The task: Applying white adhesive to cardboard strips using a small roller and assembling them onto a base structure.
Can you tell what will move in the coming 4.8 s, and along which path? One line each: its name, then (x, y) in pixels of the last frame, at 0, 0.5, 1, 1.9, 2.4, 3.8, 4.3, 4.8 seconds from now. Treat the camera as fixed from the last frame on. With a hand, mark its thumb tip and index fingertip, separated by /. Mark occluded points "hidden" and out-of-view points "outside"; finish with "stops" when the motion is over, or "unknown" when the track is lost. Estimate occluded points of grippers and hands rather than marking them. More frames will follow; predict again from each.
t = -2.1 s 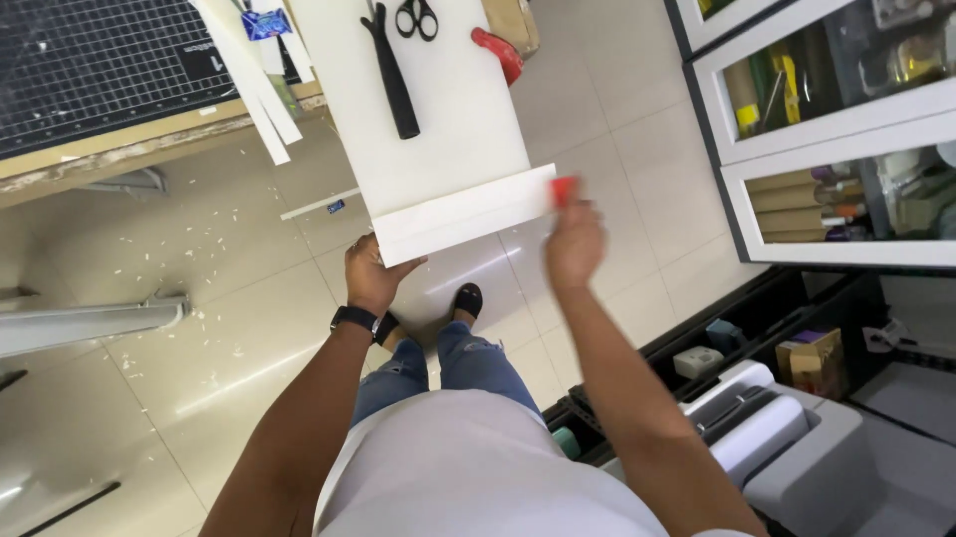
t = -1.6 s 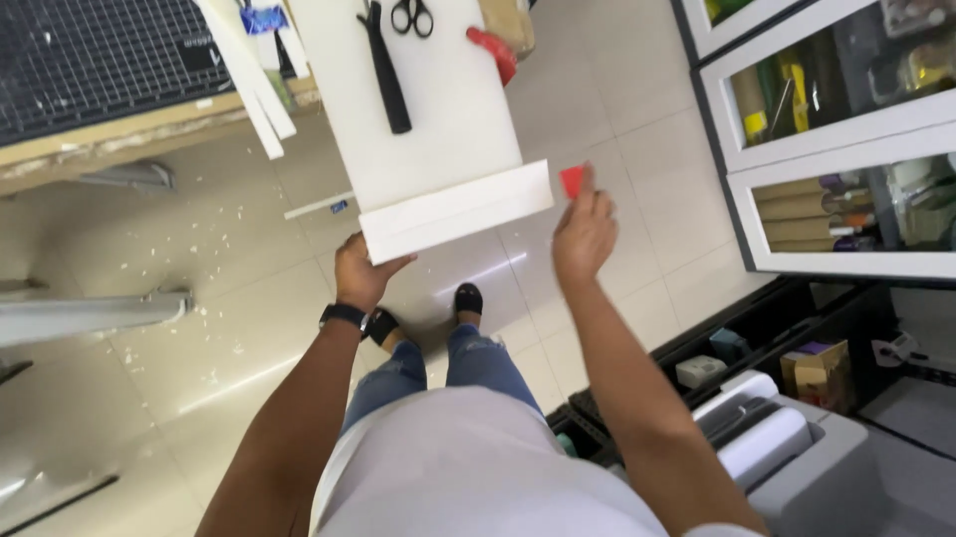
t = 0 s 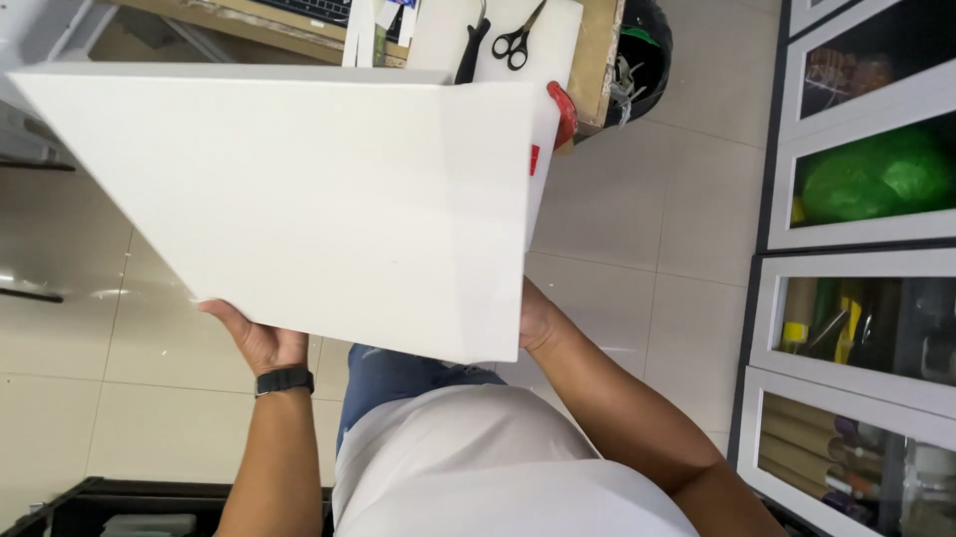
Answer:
white folded cardboard panel: (329, 201) (394, 231) (334, 167) (427, 219) (457, 214) (475, 216) (466, 235) (469, 229)
left hand: (199, 289)/(235, 245) (325, 240)/(290, 228) (372, 274)/(376, 252) (435, 180)/(428, 205) (453, 186)/(437, 201) (489, 213)/(466, 204) (476, 230)/(445, 245) (470, 217)/(437, 232)
right hand: (483, 276)/(475, 261) (434, 250)/(421, 229) (402, 217)/(382, 202) (466, 229)/(456, 222) outside outside outside outside

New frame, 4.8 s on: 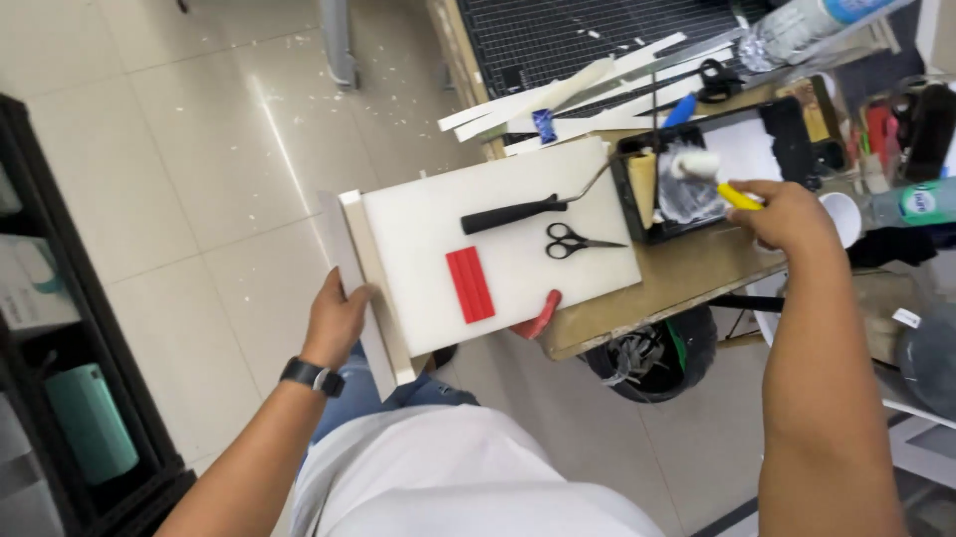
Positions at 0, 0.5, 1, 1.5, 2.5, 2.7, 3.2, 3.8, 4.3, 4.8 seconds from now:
white folded cardboard panel: (367, 292) (354, 302) (356, 290) (360, 287) (359, 288) (356, 288) (348, 291) (345, 295) stops
yellow-handled glue roller: (724, 189) (497, 324) (378, 411) (366, 400) (341, 323) (355, 366) (334, 298) (316, 272) (317, 268) (312, 247)
left hand: (374, 285)/(352, 265) (359, 287)/(355, 285) (359, 280)/(358, 278) (359, 277)/(360, 275) (353, 282)/(362, 281) (351, 281)/(361, 279) (349, 286)/(360, 281) (347, 284)/(360, 282) stops
right hand: (731, 223)/(729, 195) (501, 352)/(522, 338) (399, 448)/(398, 418) (383, 434)/(385, 404) (356, 355)/(363, 324) (374, 404)/(379, 371) (351, 332)/(359, 299) (332, 304)/(343, 272) (336, 300)/(348, 269) (331, 280)/(339, 249)

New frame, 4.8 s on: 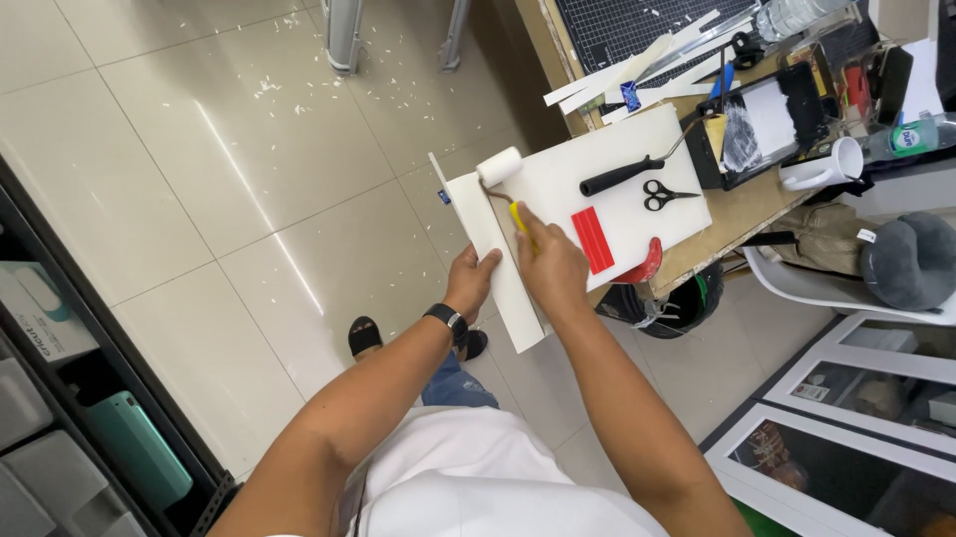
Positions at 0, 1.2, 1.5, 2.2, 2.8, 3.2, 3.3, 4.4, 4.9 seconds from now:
white folded cardboard panel: (496, 261) (492, 257) (496, 251) (496, 251) (513, 248) (536, 223) (537, 216) (530, 247) (529, 245)
red plastic squeegee: (592, 240) (592, 240) (592, 240) (592, 240) (592, 240) (592, 240) (589, 225) (476, 255) (486, 270)
yellow-handled glue roller: (514, 207) (513, 222) (558, 310) (584, 359) (761, 167) (756, 137) (756, 137) hidden hidden
left hand: (500, 243)/(501, 243) (500, 248)/(499, 243) (497, 247)/(497, 243) (494, 248)/(492, 242) (530, 265)/(502, 242) (525, 261)/(526, 252) (531, 253)/(533, 247) (517, 246)/(523, 243) (520, 242)/(525, 236)
right hand: (520, 237)/(520, 210) (519, 253)/(520, 225) (565, 342)/(563, 315) (588, 392)/(586, 362) (753, 176)/(766, 174) (670, 182)/(674, 187) (602, 211)/(622, 198) (518, 222)/(490, 233) (538, 247)/(496, 237)

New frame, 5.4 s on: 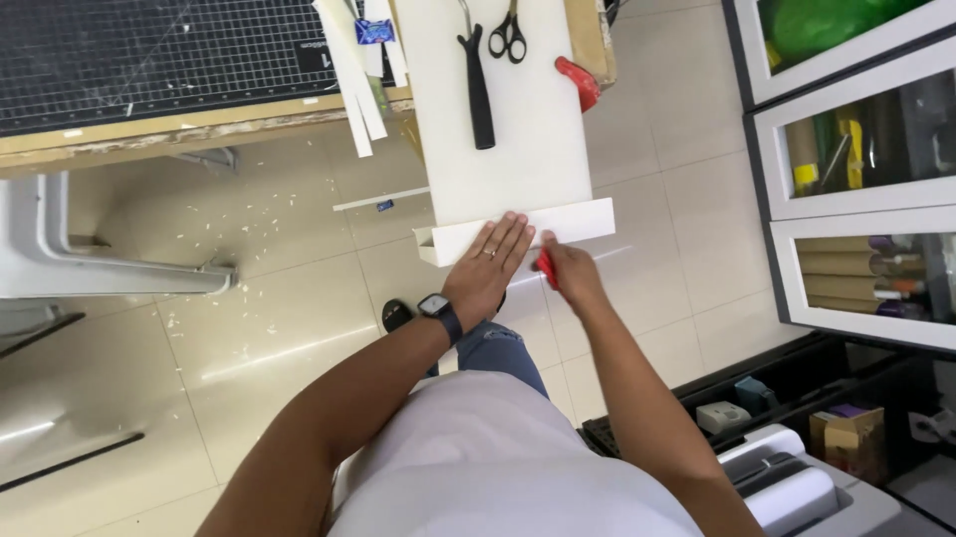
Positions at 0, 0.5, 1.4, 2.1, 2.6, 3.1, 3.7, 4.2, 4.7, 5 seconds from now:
white folded cardboard panel: (517, 233) (518, 233) (521, 231) (526, 231) (507, 237) (507, 235) (497, 240) (505, 234) (495, 240) (515, 237)
red plastic squeegee: (547, 268) (525, 239) (583, 222) (622, 256) (613, 227) (599, 211) (567, 211) (538, 227) (511, 239) (499, 234)
left hand: (505, 268)/(532, 229) (494, 258)/(518, 211) (489, 255)/(517, 210) (518, 253)/(524, 202) (551, 251)/(567, 210) (538, 255)/(569, 209) (551, 252)/(550, 195) (552, 251)/(535, 189) (475, 269)/(394, 224) (493, 268)/(421, 223)
right hand: (547, 231)/(541, 269) (529, 253)/(545, 217) (598, 240)/(609, 216) (621, 248)/(624, 222) (628, 238)/(623, 210) (617, 219)/(608, 196) (589, 212)/(565, 196) (560, 231)/(538, 218) (530, 242)/(505, 229) (515, 240)/(490, 221)

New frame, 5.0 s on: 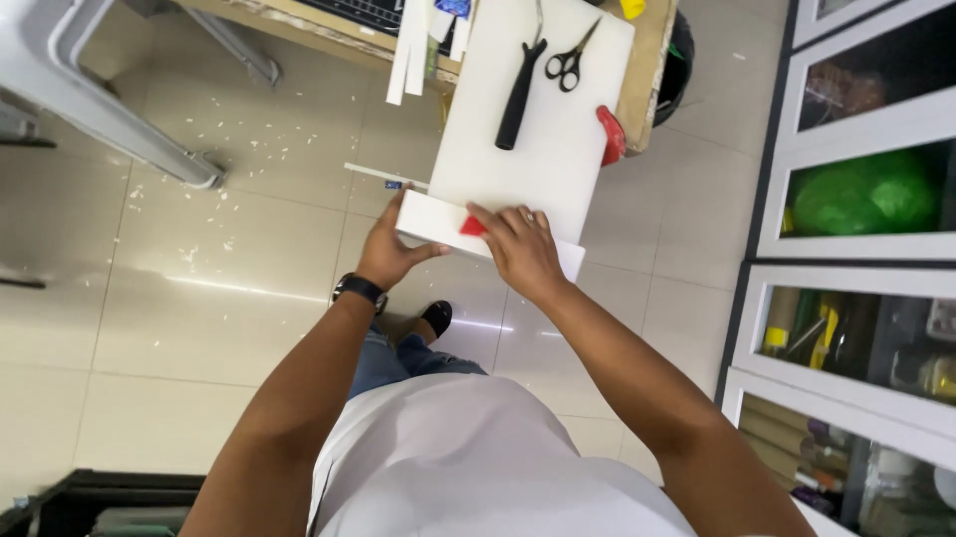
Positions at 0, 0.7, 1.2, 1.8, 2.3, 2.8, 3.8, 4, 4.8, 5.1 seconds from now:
white folded cardboard panel: (487, 236) (503, 242) (512, 248) (510, 248) (507, 249) (510, 247) (508, 240) (502, 239) (497, 239) (492, 235)
red plastic squeegee: (474, 225) (439, 230) (420, 204) (417, 215) (404, 229) (432, 200) (443, 220) (538, 257) (521, 237) (470, 226)
left hand: (453, 253)/(407, 183) (468, 256)/(437, 202) (459, 253)/(440, 211) (457, 250)/(443, 217) (459, 252)/(443, 213) (460, 256)/(436, 209) (437, 246)/(429, 213) (442, 249)/(427, 218) (443, 245)/(432, 220) (433, 243)/(423, 217)
right hand: (484, 234)/(470, 205) (449, 238)/(433, 211) (432, 211)/(418, 184) (432, 220)/(411, 196) (424, 233)/(402, 218) (446, 212)/(435, 178) (447, 240)/(470, 212) (527, 268)/(562, 252) (521, 268)/(534, 246) (475, 250)/(483, 216)

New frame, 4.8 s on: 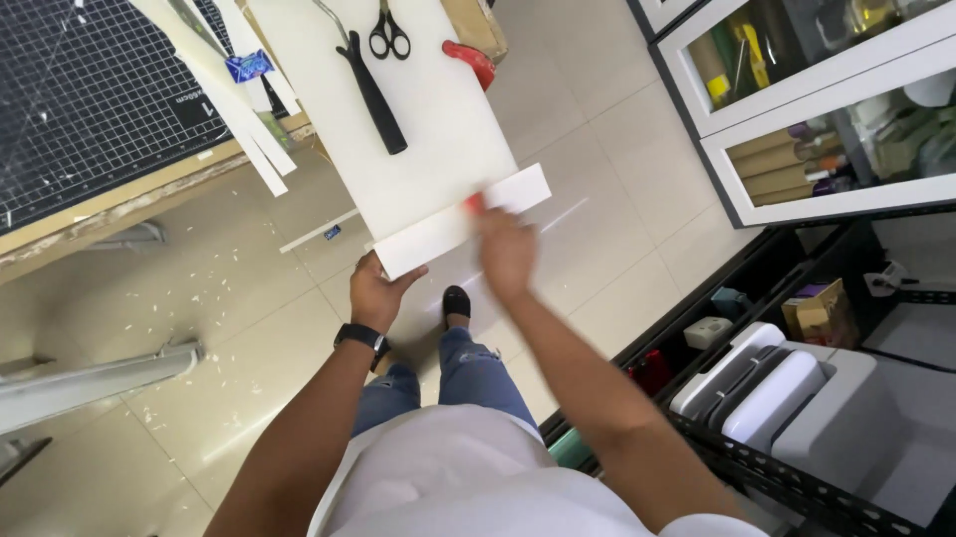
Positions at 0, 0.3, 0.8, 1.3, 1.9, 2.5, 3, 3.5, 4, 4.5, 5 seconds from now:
white folded cardboard panel: (460, 224) (454, 225) (445, 229) (451, 226) (446, 230) (472, 217) (479, 215) (479, 218) (480, 211) (474, 219) (470, 215)
red plastic squeegee: (475, 204) (433, 234) (524, 187) (514, 181) (450, 218) (416, 222) (397, 263) (386, 252) (394, 248) (381, 257) (396, 255)
left hand: (425, 266)/(399, 253) (417, 272)/(391, 257) (414, 272)/(381, 260) (435, 265)/(384, 245) (434, 263)/(381, 246) (451, 258)/(403, 241) (442, 252)/(398, 236) (442, 256)/(401, 239) (447, 255)/(393, 235) (443, 257)/(398, 240) (416, 255)/(399, 241)
right hand: (496, 227)/(491, 202) (452, 247)/(435, 218) (535, 193)/(521, 171) (528, 183)/(506, 170) (465, 218)/(438, 206) (431, 223)/(403, 208) (415, 258)/(388, 254) (401, 249)/(373, 241) (408, 248)/(380, 235) (396, 254)/(364, 242) (412, 264)/(397, 237)

